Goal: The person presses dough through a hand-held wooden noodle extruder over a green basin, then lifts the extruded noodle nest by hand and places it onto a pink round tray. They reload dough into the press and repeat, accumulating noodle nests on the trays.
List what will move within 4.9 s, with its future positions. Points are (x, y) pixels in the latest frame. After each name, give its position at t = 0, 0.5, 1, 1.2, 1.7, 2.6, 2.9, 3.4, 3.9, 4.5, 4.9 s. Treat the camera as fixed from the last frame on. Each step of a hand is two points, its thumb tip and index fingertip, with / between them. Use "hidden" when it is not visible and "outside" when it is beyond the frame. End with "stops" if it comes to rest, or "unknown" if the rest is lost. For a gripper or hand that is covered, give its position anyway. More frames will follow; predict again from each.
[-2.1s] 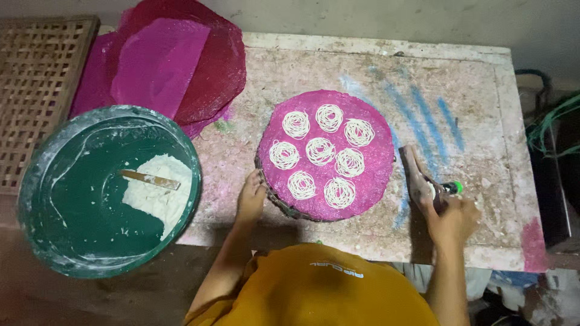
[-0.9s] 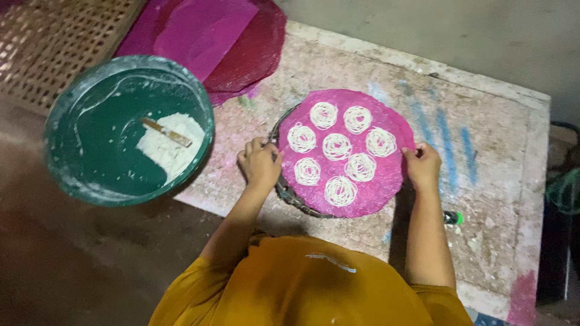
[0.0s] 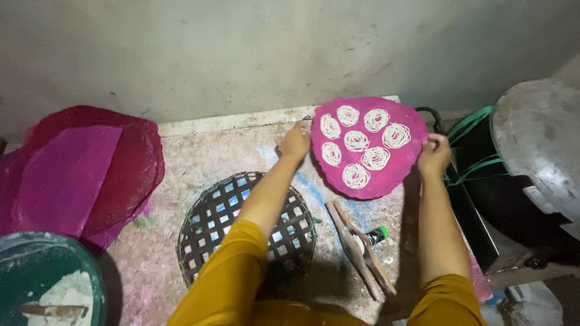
pink round mesh mat: (65, 179) (65, 179) (66, 158) (101, 160) (231, 181) (285, 229) (265, 234) (260, 227) (258, 213) stops
wooden noodle press: (361, 248) (345, 240) (340, 225) (350, 234) (372, 250) (356, 285) (347, 291) (299, 294) (169, 313) (162, 290) (161, 289)
left hand: (311, 130)/(306, 124) (142, 166)/(115, 153) (101, 181)/(61, 176) (133, 174)/(107, 159) (192, 183)/(187, 135) (237, 229)/(232, 210) (197, 230)/(202, 215) (227, 237)/(222, 212) (151, 226)/(171, 227) (148, 231)/(166, 241) (146, 233)/(164, 240)
right hand: (422, 130)/(430, 125) (363, 256)/(386, 230) (352, 246)/(375, 226) (354, 247)/(375, 234) (374, 262)/(388, 258) (359, 284)/(374, 270) (353, 290)/(366, 275) (333, 293)/(330, 278) (273, 268)/(276, 292) (236, 256)/(258, 263) (234, 254)/(252, 259)

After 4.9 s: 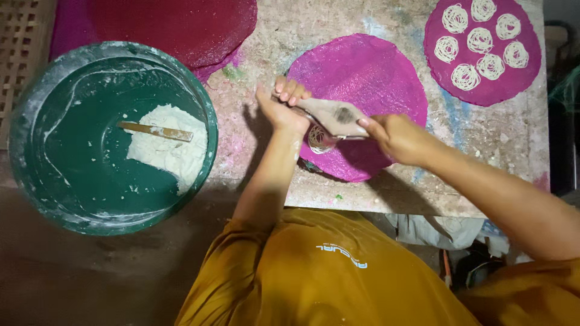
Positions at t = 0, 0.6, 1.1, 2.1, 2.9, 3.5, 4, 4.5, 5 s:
wooden noodle press: (335, 118) (344, 97) (369, 75) (98, 186) (11, 138) (33, 146) (30, 186) (65, 187) (59, 173)
flat wooden spatula: (155, 131) (155, 131) (155, 131) (155, 131) (155, 131) (147, 114) (139, 98) (177, 137) (188, 142)
left hand: (258, 79)/(278, 91) (298, 91)/(324, 99) (302, 141)/(312, 114) (75, 207)/(81, 180) (74, 143)/(61, 135) (63, 144)/outside (53, 165)/outside (89, 166)/(25, 161) (88, 157)/(21, 144)
right hand: (361, 119)/(365, 133) (371, 105)/(381, 125) (392, 93)/(388, 112) (184, 168)/(185, 146) (30, 112)/(0, 87) (65, 132)/(9, 143) (153, 101)/(151, 95) (201, 137)/(195, 139) (206, 140)/(195, 140)

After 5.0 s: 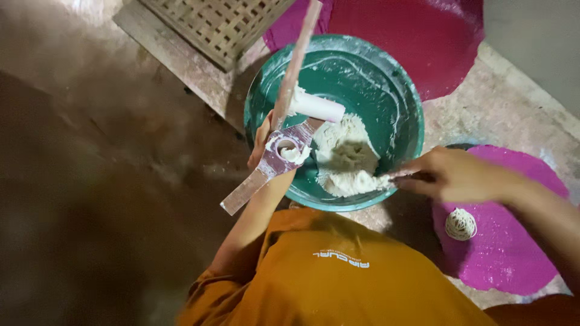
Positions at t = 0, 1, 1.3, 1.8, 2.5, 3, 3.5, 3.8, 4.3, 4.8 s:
wooden noodle press: (288, 139) (300, 107) (308, 106) (323, 119) (317, 118) (316, 117) (305, 96) (295, 89) (281, 69) (503, 255)
flat wooden spatula: (388, 179) (333, 142) (355, 121) (359, 127) (337, 128) (341, 124) (334, 99) (343, 115) (357, 143) (351, 147)
left hand: (313, 140)/(288, 104) (315, 116)/(301, 85) (322, 117)/(303, 77) (329, 127)/(313, 78) (329, 142)/(332, 105) (330, 133)/(335, 105) (317, 105)/(297, 66) (314, 104)/(276, 48) (296, 101)/(296, 92) (439, 251)/(453, 225)
right hand: (405, 189)/(386, 178) (356, 166)/(346, 134) (364, 145)/(359, 120) (377, 136)/(372, 133) (350, 143)/(346, 134) (369, 132)/(359, 119) (359, 126)/(348, 97) (362, 138)/(354, 113) (362, 150)/(353, 137) outside

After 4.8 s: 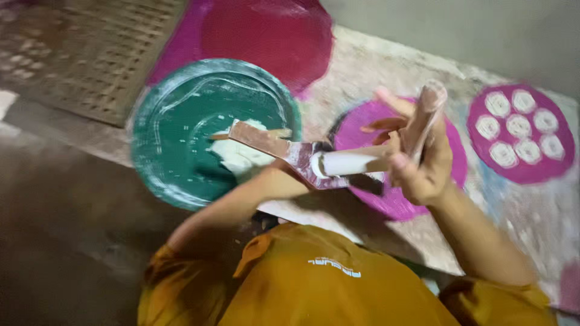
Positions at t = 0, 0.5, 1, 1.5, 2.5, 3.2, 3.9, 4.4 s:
pink round mesh mat: (397, 157) (397, 157) (406, 161) (407, 162) (415, 161) stops
wooden noodle press: (349, 163) (428, 171) (480, 194) (463, 185) (398, 172) (402, 154) (426, 151) (390, 131)
left hand: (330, 187)/(333, 162) (399, 196)/(416, 168) (347, 147)/(348, 140) (360, 200)/(376, 186) (350, 118)/(357, 126) (353, 102)/(364, 109) (344, 179)/(348, 158) (327, 82)/(347, 94)
right hand: (387, 157)/(404, 105) (477, 216)/(454, 152) (470, 246)/(457, 224) (464, 231)/(449, 201) (423, 191)/(422, 224) (424, 177)/(424, 196) (447, 175)/(431, 189) (416, 146)/(415, 166)

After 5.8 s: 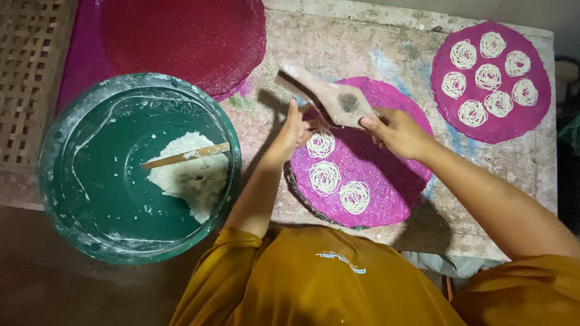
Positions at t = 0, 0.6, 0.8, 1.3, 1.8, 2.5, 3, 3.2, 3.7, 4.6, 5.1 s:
wooden noodle press: (337, 102) (355, 101) (343, 87) (340, 83) (354, 77) (374, 57) (275, 271) (223, 284) (150, 189) (71, 186) (89, 179)
flat wooden spatula: (186, 156) (186, 156) (186, 156) (186, 156) (186, 156) (186, 156) (186, 156) (186, 156) (186, 156) (141, 142) (153, 151)
left hand: (290, 99)/(307, 101) (273, 50)/(303, 62) (269, 36)/(292, 53) (272, 32)/(294, 50) (288, 47)/(319, 43) (328, 106)/(319, 72) (266, 279)/(275, 254) (209, 273)/(212, 265) (155, 219)/(173, 211) (94, 205)/(87, 193) (103, 206)/(110, 193)
right hand: (362, 119)/(371, 134) (384, 109)/(389, 143) (369, 101)/(375, 112) (368, 96)/(371, 110) (381, 92)/(392, 111) (391, 90)/(393, 98) (307, 269)/(313, 223) (260, 279)/(277, 253) (169, 138)/(144, 129) (178, 142)/(160, 140) (181, 148)/(157, 138)

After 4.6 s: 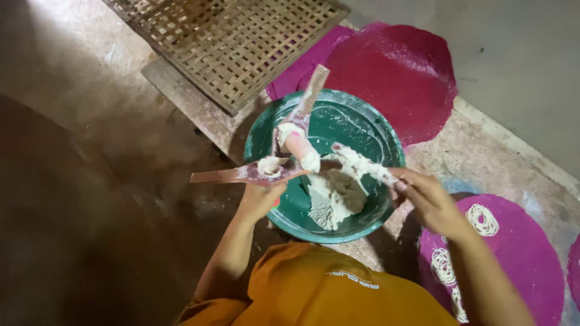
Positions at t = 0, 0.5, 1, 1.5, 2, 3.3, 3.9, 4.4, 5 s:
wooden noodle press: (283, 158) (295, 162) (295, 161) (304, 144) (318, 157) (284, 147) (299, 146) (309, 166) (334, 181)
flat wooden spatula: (367, 167) (357, 175) (350, 143) (369, 148) (372, 139) (332, 156) (322, 161) (318, 174) (378, 196)
left hand: (285, 181)/(287, 170) (290, 186)/(296, 179) (287, 188)/(293, 181) (307, 172)/(310, 163) (334, 180)/(307, 122) (301, 156)/(289, 130) (316, 159)/(298, 125) (312, 173)/(314, 145) (316, 205)/(326, 211)
right hand: (397, 184)/(380, 173) (380, 186)/(369, 168) (373, 161)/(366, 142) (378, 168)/(365, 165) (389, 157)/(392, 155) (367, 178)/(363, 166) (345, 184)/(339, 163) (335, 187)/(337, 181) (404, 188)/(377, 144)

